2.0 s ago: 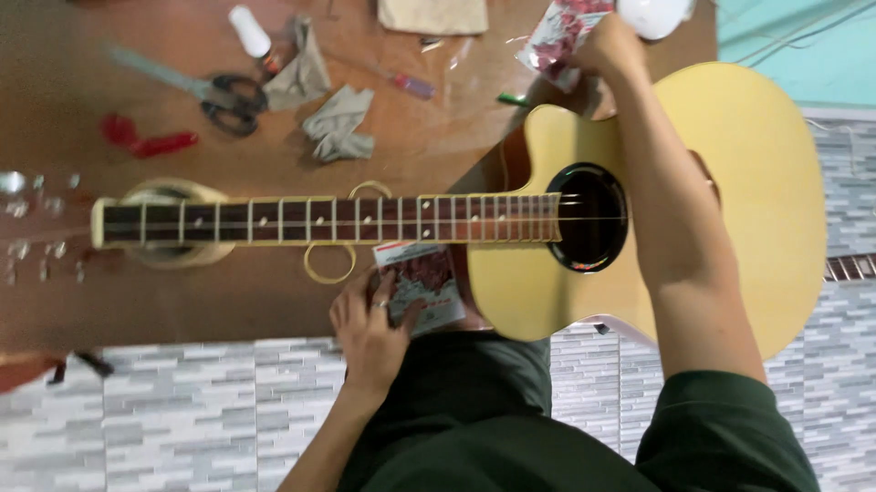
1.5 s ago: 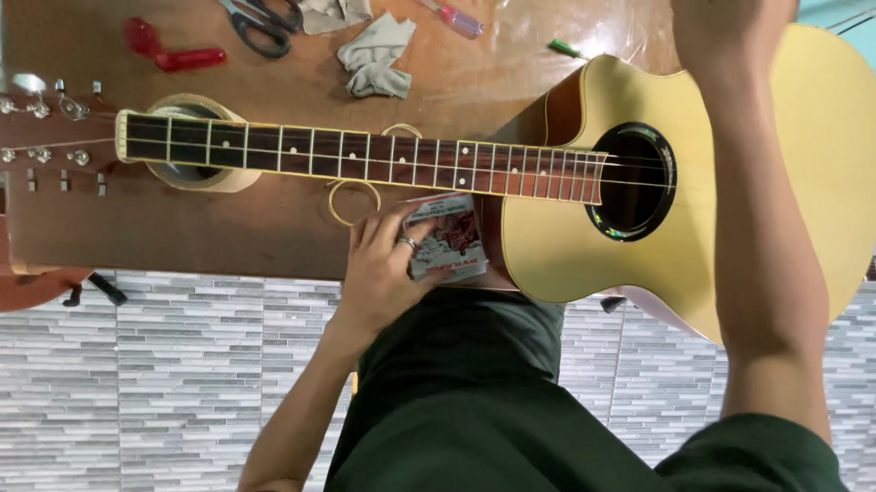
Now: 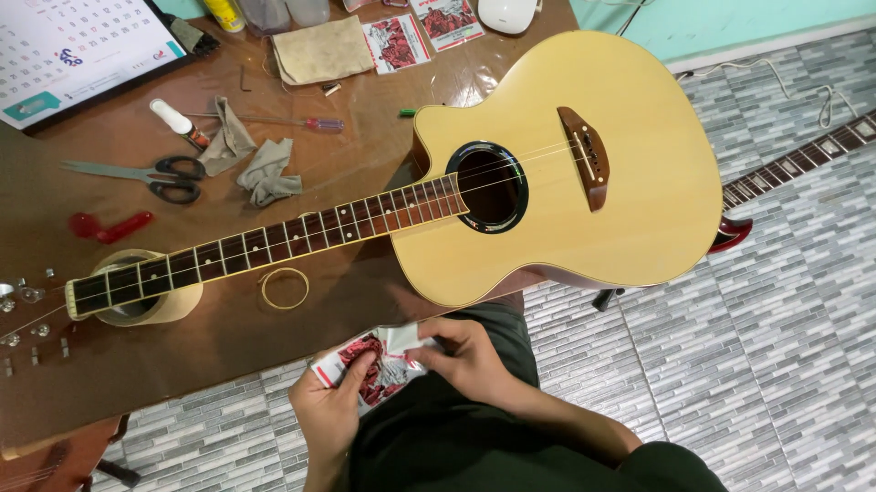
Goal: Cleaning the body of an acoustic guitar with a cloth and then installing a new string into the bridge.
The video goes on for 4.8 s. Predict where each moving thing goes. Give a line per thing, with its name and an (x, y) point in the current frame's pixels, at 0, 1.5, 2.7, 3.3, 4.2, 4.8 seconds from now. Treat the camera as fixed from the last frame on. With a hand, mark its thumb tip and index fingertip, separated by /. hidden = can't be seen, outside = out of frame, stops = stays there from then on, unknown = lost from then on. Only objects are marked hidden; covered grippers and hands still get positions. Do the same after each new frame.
red and white string packet: (375, 364) (415, 30) stops
thin steel guitar string: hidden (467, 262) (414, 336) (413, 323) (418, 361) (419, 359)
left hand: (369, 354)/(359, 345) (438, 234)/(440, 217) (409, 331)/(414, 329) (391, 329)/(404, 307) (410, 366)/(413, 366) (405, 363)/(409, 363)
right hand: (406, 359)/(402, 339) (504, 261)/(476, 266) (424, 355)/(416, 359) (430, 314)/(429, 312) (427, 365)/(431, 352) (433, 359)/(435, 347)

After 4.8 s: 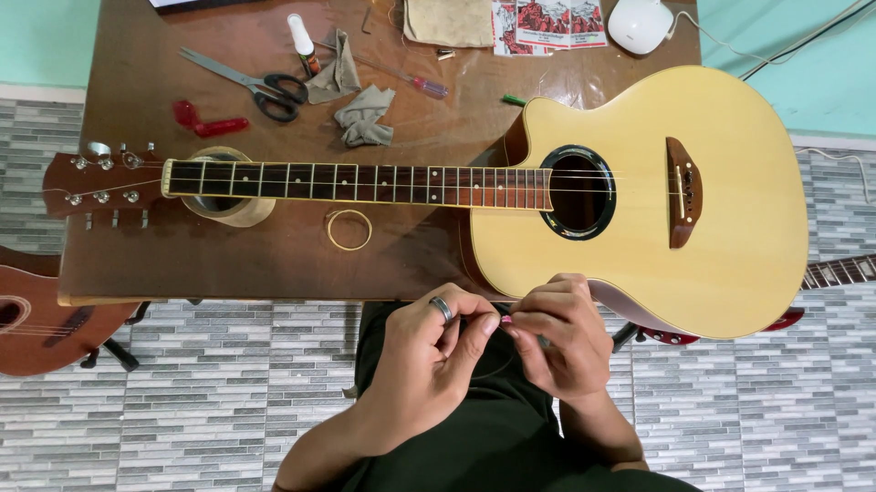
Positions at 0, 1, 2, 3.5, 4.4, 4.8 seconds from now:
thin steel guitar string: (501, 323) (508, 329) (508, 335) (508, 329) (501, 280) (499, 293)
left hand: (494, 321)/(491, 323) (500, 327)/(496, 332) (500, 327)/(498, 330) (500, 332)/(498, 327) (475, 277)/(477, 285) (466, 265)/(480, 269)
right hand: (512, 328)/(515, 318) (517, 333)/(523, 325) (512, 339)/(516, 330) (517, 335)/(520, 326) (526, 274)/(526, 275) (528, 281)/(522, 277)

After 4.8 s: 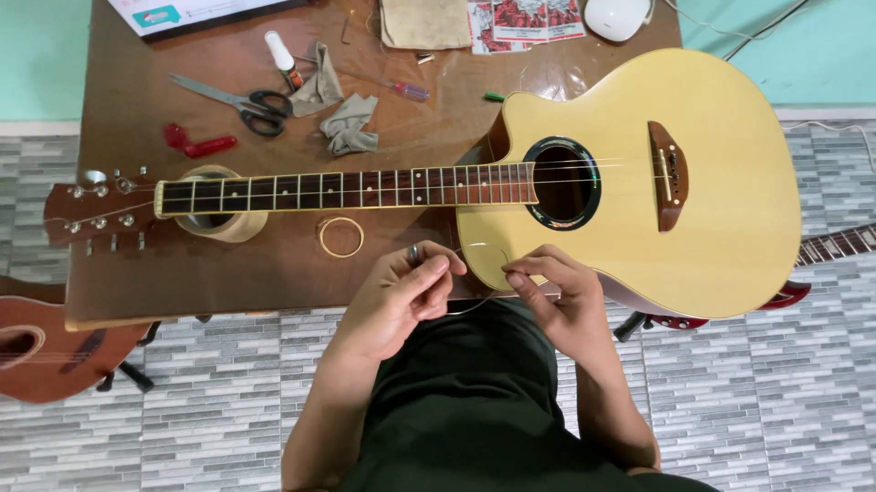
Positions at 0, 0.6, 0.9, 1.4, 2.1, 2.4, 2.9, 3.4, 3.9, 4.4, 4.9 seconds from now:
thin steel guitar string: (482, 287) (685, 158) (687, 141) (629, 243) (603, 260) (580, 266) (569, 270) (560, 255) (549, 272) (549, 246) (535, 245)
left hand: (446, 261)/(461, 265) (664, 146)/(652, 162) (674, 124)/(661, 144) (623, 240)/(630, 220) (587, 243)/(611, 242) (570, 272)/(578, 262) (559, 277)/(569, 270) (534, 252)/(544, 231) (546, 297)/(530, 309) (526, 248)/(537, 243) (505, 235)/(515, 251)
right hand: (511, 273)/(504, 269) (699, 170)/(698, 163) (696, 162)/(695, 162) (652, 238)/(648, 225) (622, 272)/(617, 258) (607, 270)/(597, 256) (590, 265)/(578, 258) (591, 263)/(581, 256) (575, 266)/(566, 262) (579, 252)/(576, 240) (563, 257)/(556, 238)

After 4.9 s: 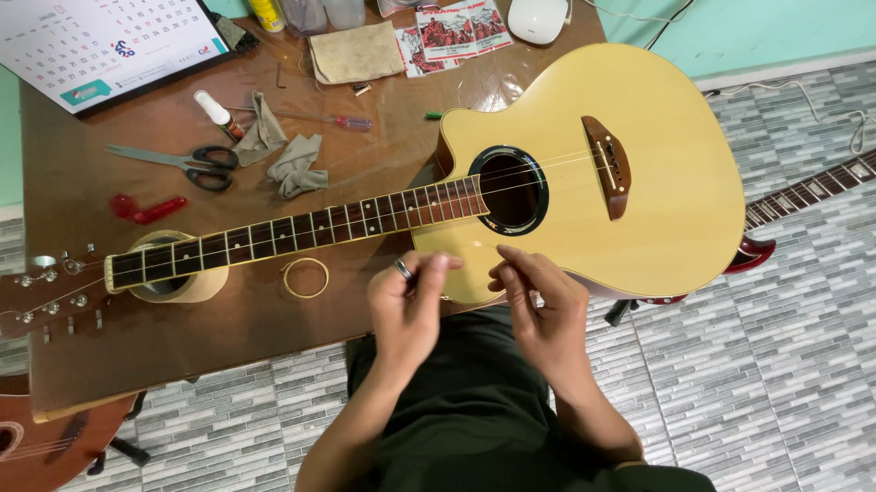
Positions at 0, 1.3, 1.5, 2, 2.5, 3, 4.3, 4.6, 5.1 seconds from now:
thin steel guitar string: (476, 262) (465, 346) (463, 351) (483, 271) (462, 305) (466, 313) (455, 271) (453, 258) (452, 254)
left hand: (443, 259)/(458, 272) (434, 293)/(437, 329) (412, 294)/(414, 322) (344, 260)/(365, 295) (463, 317)/(461, 343) (454, 330)/(447, 321) (303, 383)/(304, 398) (272, 376)/(282, 392) (282, 371)/(290, 386)
right hand: (507, 268)/(496, 251) (521, 295)/(513, 291) (582, 262)/(563, 265) (655, 283)/(636, 261) (475, 338)/(455, 325) (499, 303)/(486, 298) (628, 152)/(625, 153) (621, 155)/(620, 156) (626, 158)/(617, 160)

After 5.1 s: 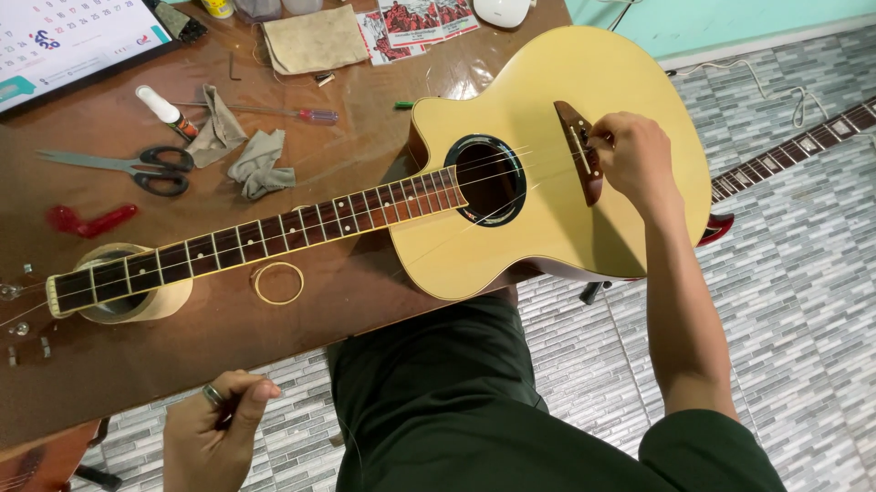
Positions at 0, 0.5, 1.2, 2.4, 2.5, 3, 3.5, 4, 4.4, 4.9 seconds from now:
thin steel guitar string: (435, 249) (435, 255) (440, 253) (415, 262) (413, 260) (418, 270) (429, 255) (416, 228) stops
small cream bridge pin: (326, 79) (326, 79) (326, 79) (326, 79) (326, 79) (333, 78) (310, 62) (611, 134) (597, 141) (592, 135)
left hand: (265, 386)/(275, 400) (270, 380)/(283, 393) (286, 375)/(297, 389) (279, 376)/(290, 386) (285, 374)/(294, 389) (325, 360)/(331, 377) (322, 359)/(327, 377) (276, 339)/(286, 348) (268, 342)/(278, 352) (266, 343)/(276, 354)
right hand: (602, 142)/(593, 144) (588, 143)/(585, 140) (609, 134)/(602, 136) (580, 108)/(575, 67) (479, 82)/(462, 65) (350, 79)/(345, 81) (341, 72)/(328, 74) (613, 135)/(608, 131) (606, 135)/(611, 150) (597, 126)/(621, 152)

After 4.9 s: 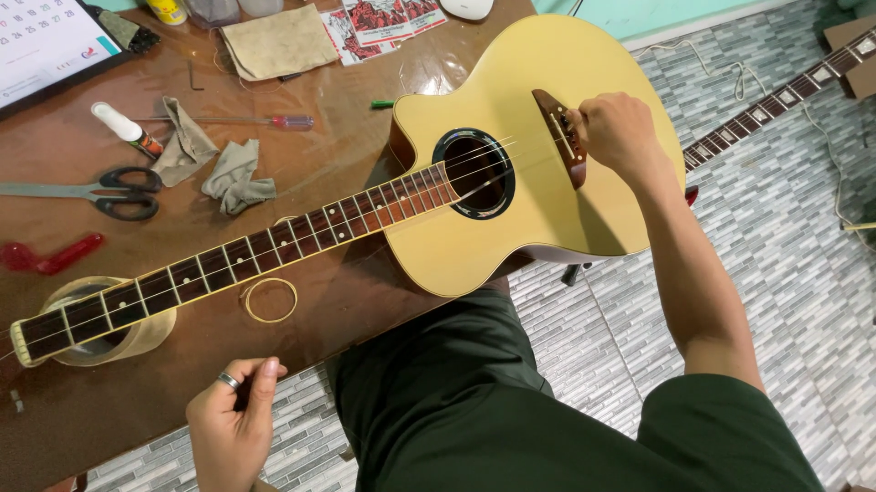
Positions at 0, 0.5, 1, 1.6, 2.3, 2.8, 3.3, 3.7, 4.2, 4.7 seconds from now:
thin steel guitar string: (411, 225) (406, 223) (396, 213) (392, 213) (352, 222) (348, 226) (340, 277) (342, 299) (358, 285) (343, 289)
small green-handled hammer: (382, 104) (382, 104) (382, 104) (382, 104) (382, 104) (382, 104) (382, 104) (382, 104) (369, 104) (588, 58)
left hand: (270, 363)/(281, 373) (231, 358)/(241, 363) (195, 319)/(205, 331) (179, 321)/(189, 330) (69, 311)/(77, 326) (64, 313)/(66, 333) (79, 235)/(71, 243) (46, 358)/(36, 384) (131, 359)/(124, 382) (76, 369)/(75, 342)
right hand: (573, 111)/(599, 135) (565, 120)/(574, 126) (578, 127)/(579, 129) (580, 126)/(579, 130) (567, 133)/(582, 124) (568, 131)/(589, 122) (577, 109)/(569, 108) (544, 77)/(543, 72) (384, 88)/(380, 89) (576, 50)/(584, 36)

